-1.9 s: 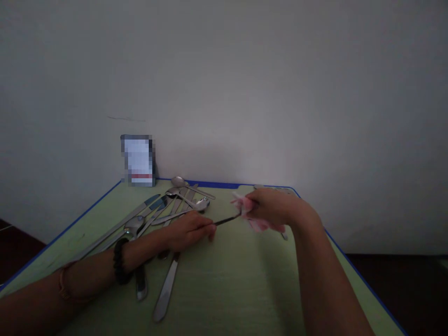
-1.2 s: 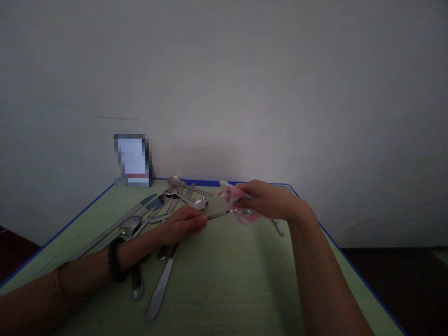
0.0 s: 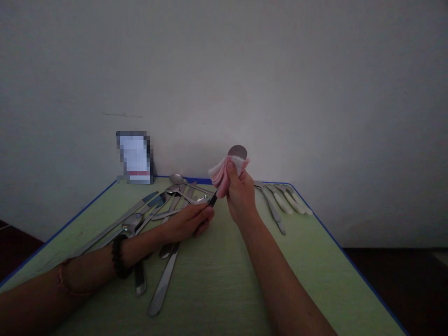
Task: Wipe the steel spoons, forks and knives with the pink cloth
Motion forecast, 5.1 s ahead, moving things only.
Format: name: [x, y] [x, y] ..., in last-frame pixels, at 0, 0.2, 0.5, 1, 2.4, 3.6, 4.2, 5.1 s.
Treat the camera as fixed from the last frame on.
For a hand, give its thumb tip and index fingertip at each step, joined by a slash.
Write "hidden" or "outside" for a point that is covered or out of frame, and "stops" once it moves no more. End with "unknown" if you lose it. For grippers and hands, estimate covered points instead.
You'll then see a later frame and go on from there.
pink cloth: [227, 173] [219, 180] [239, 174] [250, 171] [241, 174] [235, 169] [223, 181] [231, 177]
long steel spoon: [223, 182] [221, 183] [227, 187] [228, 194] [227, 193] [223, 195] [221, 193] [227, 186]
left hand: [215, 208]/[206, 225] [215, 205]/[205, 223] [216, 211]/[203, 228] [215, 219]/[202, 230] [215, 219]/[200, 233] [218, 224]/[199, 235] [219, 219]/[205, 235] [216, 213]/[211, 229]
right hand: [229, 160]/[221, 167] [224, 167]/[217, 175] [244, 159]/[238, 167] [241, 175]/[239, 177] [237, 162]/[232, 166] [235, 155]/[226, 161] [225, 163]/[216, 172] [236, 157]/[225, 166]

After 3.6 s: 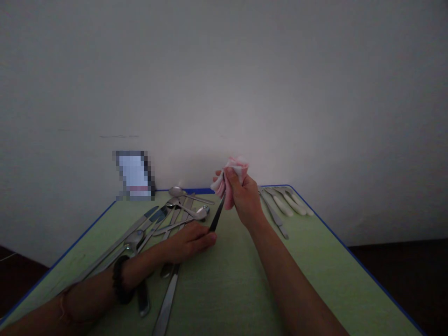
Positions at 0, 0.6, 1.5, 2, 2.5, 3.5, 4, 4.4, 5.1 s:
pink cloth: [230, 179] [219, 191] [226, 187] [215, 195] [222, 191] [219, 193] [222, 196] [219, 217] [233, 228]
long steel spoon: [221, 204] [219, 203] [225, 195] [217, 192] [222, 197] [220, 190] [213, 197] [212, 215] [216, 225]
left hand: [218, 235]/[200, 248] [219, 230]/[206, 248] [215, 224]/[212, 240] [216, 223]/[208, 239] [216, 223]/[205, 242] [213, 212]/[206, 233] [192, 197]/[206, 204] [212, 214]/[209, 223] [211, 219]/[210, 232]
right hand: [227, 165]/[220, 172] [219, 174]/[212, 183] [229, 167]/[220, 176] [214, 178]/[204, 188] [226, 172]/[215, 182] [220, 176]/[210, 183] [222, 203]/[218, 203] [224, 223]/[222, 224] [228, 237]/[231, 236]

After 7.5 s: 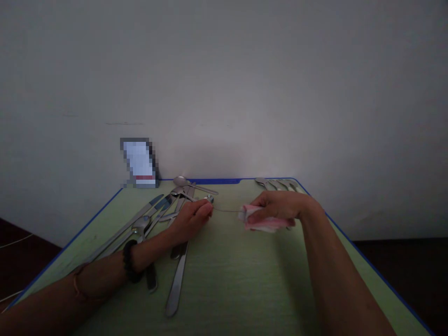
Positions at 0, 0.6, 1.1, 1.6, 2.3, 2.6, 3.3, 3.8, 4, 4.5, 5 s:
pink cloth: [263, 219] [266, 217] [237, 233] [262, 223] [269, 218] [243, 229] [251, 221] [258, 218] [254, 221] [252, 220] [235, 225]
long steel spoon: [232, 211] [232, 208] [223, 222] [229, 217] [230, 211] [221, 219] [226, 211] [228, 209] [227, 211] [227, 212] [223, 215]
left hand: [210, 203]/[206, 219] [205, 198]/[208, 216] [215, 218]/[212, 225] [208, 220]/[209, 217] [204, 206]/[205, 215] [210, 213]/[207, 223] [206, 199]/[208, 215] [206, 198]/[210, 212] [207, 198]/[209, 215] [210, 202]/[209, 217] [212, 206]/[206, 220]
right hand: [248, 222]/[250, 226] [248, 216]/[254, 221] [215, 232]/[228, 237] [243, 228]/[250, 230] [247, 218]/[252, 225] [219, 230]/[228, 238] [230, 219]/[241, 226] [238, 217]/[247, 222] [234, 219]/[245, 226] [231, 221]/[242, 226] [217, 225]/[225, 227]

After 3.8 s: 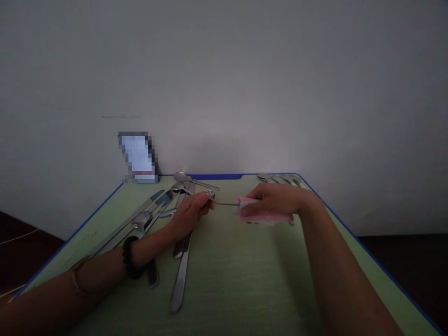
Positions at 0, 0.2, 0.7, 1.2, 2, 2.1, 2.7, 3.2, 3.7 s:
pink cloth: [262, 214] [257, 217] [255, 216] [237, 221] [245, 220] [251, 219] [259, 190] [237, 167] [238, 167]
long steel spoon: [230, 204] [229, 207] [229, 208] [225, 211] [223, 208] [224, 206] [226, 191] [222, 184] [221, 186]
left hand: [207, 193]/[211, 208] [208, 193]/[210, 211] [212, 197]/[210, 212] [214, 202]/[208, 216] [208, 192]/[210, 212] [206, 190]/[210, 210] [200, 182]/[207, 203] [205, 184]/[212, 203] [207, 186]/[213, 207]
right hand: [241, 213]/[250, 218] [237, 216]/[247, 222] [233, 217]/[245, 222] [219, 222]/[227, 223] [223, 217]/[236, 225] [226, 216]/[242, 223] [240, 178]/[248, 192] [236, 151]/[224, 157] [247, 149]/[236, 153]

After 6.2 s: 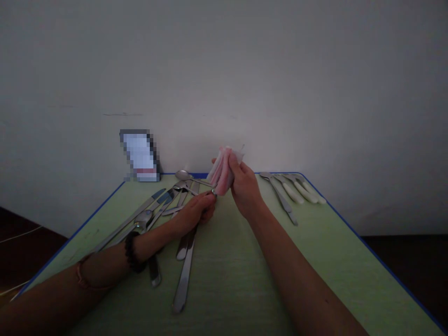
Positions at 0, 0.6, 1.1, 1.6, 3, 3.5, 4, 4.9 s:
pink cloth: [223, 170] [226, 172] [246, 168] [219, 178] [217, 172] [219, 174] [235, 164] [245, 166]
long steel spoon: [221, 179] [223, 180] [228, 186] [220, 178] hidden [221, 176] [225, 180] [227, 183]
left hand: [214, 195]/[207, 208] [217, 198]/[210, 207] [220, 203]/[213, 209] [219, 197]/[214, 201] unknown
right hand: [230, 150]/[218, 152] [234, 152]/[221, 159] [259, 149]/[246, 150] [223, 156]/[213, 164] [215, 167]/[212, 171] [215, 167]/[219, 177] [233, 151]/[232, 168] [252, 147]/[243, 160]

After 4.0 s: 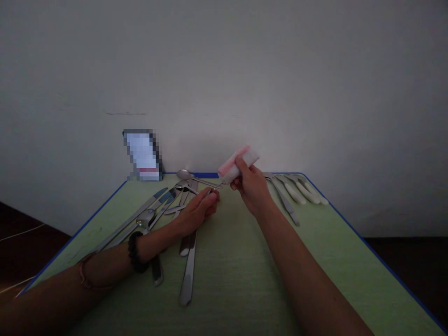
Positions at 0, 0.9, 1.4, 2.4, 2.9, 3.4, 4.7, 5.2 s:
pink cloth: [237, 164] [247, 166] [237, 163] [264, 153] [253, 157] [244, 161] [238, 165] [243, 164]
right hand: [235, 151]/[234, 168] [255, 147]/[245, 160] [239, 145]/[235, 162] [270, 131]/[256, 145] unknown

